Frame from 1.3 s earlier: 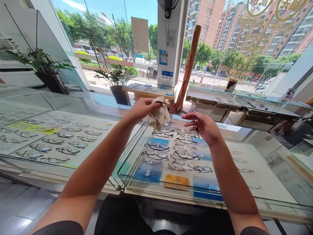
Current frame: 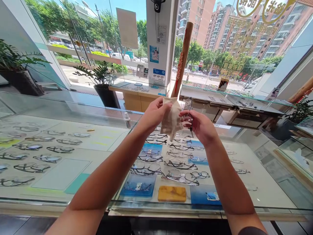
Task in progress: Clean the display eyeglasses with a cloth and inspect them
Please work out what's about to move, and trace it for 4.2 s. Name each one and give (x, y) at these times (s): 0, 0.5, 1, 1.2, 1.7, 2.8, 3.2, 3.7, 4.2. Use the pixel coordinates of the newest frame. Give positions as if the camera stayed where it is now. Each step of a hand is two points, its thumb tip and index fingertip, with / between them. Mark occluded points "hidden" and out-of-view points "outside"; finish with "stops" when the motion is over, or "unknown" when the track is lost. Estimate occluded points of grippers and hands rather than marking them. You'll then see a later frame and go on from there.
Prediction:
beige cleaning cloth: (171, 117) (179, 126) (181, 131) (180, 131) (184, 127) (183, 125) (181, 129) (182, 128) (169, 122)
thin-rimmed round eyeglasses: (188, 116) (191, 114) (191, 113) (192, 113) (191, 114) (187, 117) (185, 119) (186, 117) (183, 123)
left hand: (174, 104)/(171, 105) (187, 110)/(178, 115) (190, 116)/(180, 114) (191, 116)/(188, 121) (191, 118)/(189, 120) (187, 112)/(185, 120) (190, 119)/(185, 124) (186, 115)/(184, 123) (173, 107)/(170, 115)
right hand: (189, 110)/(181, 113) (192, 108)/(185, 107) (192, 108)/(186, 107) (192, 108)/(186, 107) (191, 108)/(186, 108) (184, 111)/(183, 112) (183, 112)/(182, 112) (186, 111)/(184, 113) (185, 113)/(183, 115)

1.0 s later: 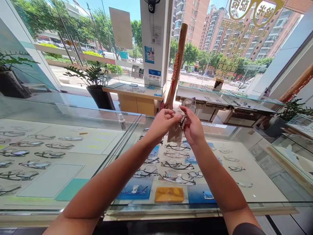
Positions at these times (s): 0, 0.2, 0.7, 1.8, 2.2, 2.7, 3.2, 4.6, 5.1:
beige cleaning cloth: (175, 131) (174, 132) (178, 127) (177, 126) (176, 130) (177, 129) (164, 123) (171, 117) (173, 117)
thin-rimmed round eyeglasses: (186, 114) (186, 113) (185, 114) (182, 117) (180, 119) (181, 118) (178, 123) (174, 124) (174, 125)
left hand: (185, 117)/(175, 115) (185, 116)/(183, 121) (185, 118)/(184, 121) (182, 113)/(181, 121) (184, 120)/(180, 124) (181, 116)/(179, 123) (168, 108)/(166, 116) (177, 114)/(176, 116) (177, 113)/(176, 117)
right hand: (186, 108)/(181, 108) (186, 109)/(181, 108) (186, 108)/(181, 108) (179, 112)/(178, 112) (178, 113)/(177, 113) (181, 112)/(180, 113) (180, 114)/(178, 115) (173, 118)/(173, 118) (171, 119)/(172, 118)

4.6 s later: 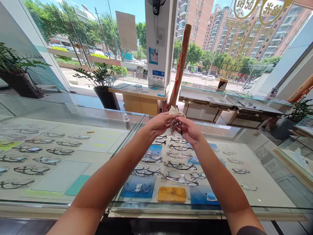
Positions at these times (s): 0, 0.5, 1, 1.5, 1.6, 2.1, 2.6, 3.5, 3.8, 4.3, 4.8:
beige cleaning cloth: (175, 117) (176, 117) (175, 116) (174, 118) (173, 118) (172, 119) (172, 118) (173, 105) (179, 111) (174, 118) (174, 113)
thin-rimmed round eyeglasses: (178, 124) (177, 125) (177, 124) (179, 121) (179, 121) (179, 121) (180, 122) (183, 115) (184, 120) (180, 120) (179, 121)
left hand: (180, 115)/(179, 116) (181, 114)/(179, 117) (178, 108)/(176, 116) (178, 118)/(179, 116) (180, 118)/(179, 116) (175, 110)/(175, 116) (180, 117)/(179, 117) (177, 110)/(180, 106) (178, 115)/(186, 112) (177, 112)/(170, 110) (179, 118)/(180, 111)
right hand: (176, 118)/(176, 118) (175, 119)/(175, 118) (175, 121)/(175, 122) (179, 119)/(178, 122) (178, 120)/(177, 121) (179, 119)/(179, 122) (178, 120)/(177, 122) (184, 113)/(183, 117) (184, 115)/(182, 117) (178, 119)/(179, 124) (178, 119)/(177, 122)

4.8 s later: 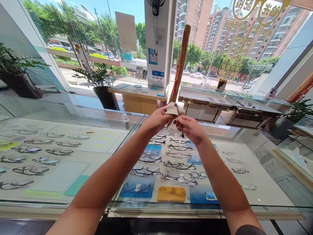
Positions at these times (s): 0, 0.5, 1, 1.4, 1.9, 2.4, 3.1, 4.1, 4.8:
beige cleaning cloth: (173, 113) (173, 113) (172, 113) (164, 106) (177, 104) (173, 110) hidden (98, 148) (98, 148)
thin-rimmed round eyeglasses: (178, 121) (176, 126) (178, 122) (181, 118) (182, 121) (187, 119) (184, 124) (191, 120) (182, 113)
left hand: (178, 118)/(179, 111) (177, 108)/(176, 112) (179, 116)/(178, 111) (169, 103)/(168, 103) (169, 117)/(178, 114) (166, 116)/(174, 112) (121, 133)/(122, 131) (189, 129)/(188, 105) (180, 119)/(170, 101)
right hand: (177, 118)/(176, 122) (175, 122)/(174, 124) (176, 120)/(174, 122) (182, 116)/(180, 120) (183, 116)/(182, 118) (187, 113)/(185, 117) (184, 122)/(185, 128) (198, 123)/(197, 128) (208, 105)/(201, 109)

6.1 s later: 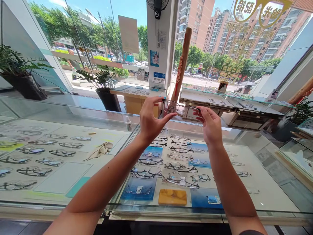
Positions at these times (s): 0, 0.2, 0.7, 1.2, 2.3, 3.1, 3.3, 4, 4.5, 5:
thin-rimmed round eyeglasses: (179, 109) (179, 109) (179, 110) (179, 115) (182, 118) (170, 123) (162, 133) (160, 132) stops
left hand: (177, 115)/(164, 99) (176, 114)/(164, 99) (178, 116)/(167, 99) (183, 125)/(179, 107) (181, 119)/(179, 122) (171, 123)/(169, 125) (161, 135)/(158, 136) (154, 150)/(154, 151) (153, 151)/(153, 152) (156, 143)/(155, 143)
right hand: (201, 108)/(196, 109) (201, 108)/(195, 109) (199, 110)/(197, 109) (188, 120)/(188, 123) (185, 119)/(185, 118) (183, 126)/(185, 132) (189, 130)/(193, 138) (196, 133)/(198, 142) (195, 134)/(196, 143) (195, 134)/(197, 144)

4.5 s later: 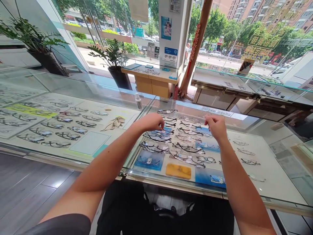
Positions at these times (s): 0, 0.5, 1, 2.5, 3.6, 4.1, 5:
black-framed eyeglasses: (168, 125) (168, 125) (168, 125) (199, 77) (194, 84) (194, 86) (188, 85)
left hand: (161, 130)/(161, 131) (164, 123)/(163, 122) (163, 122)/(164, 123) (199, 81)/(193, 85) (195, 87)/(190, 91) (195, 89)/(189, 93) (188, 89)/(184, 91)
right hand: (205, 116)/(206, 126) (205, 117)/(206, 127) (205, 116)/(206, 128) (206, 91)/(205, 109) (214, 86)/(210, 102) (194, 96)/(195, 97) (224, 82)/(221, 84)

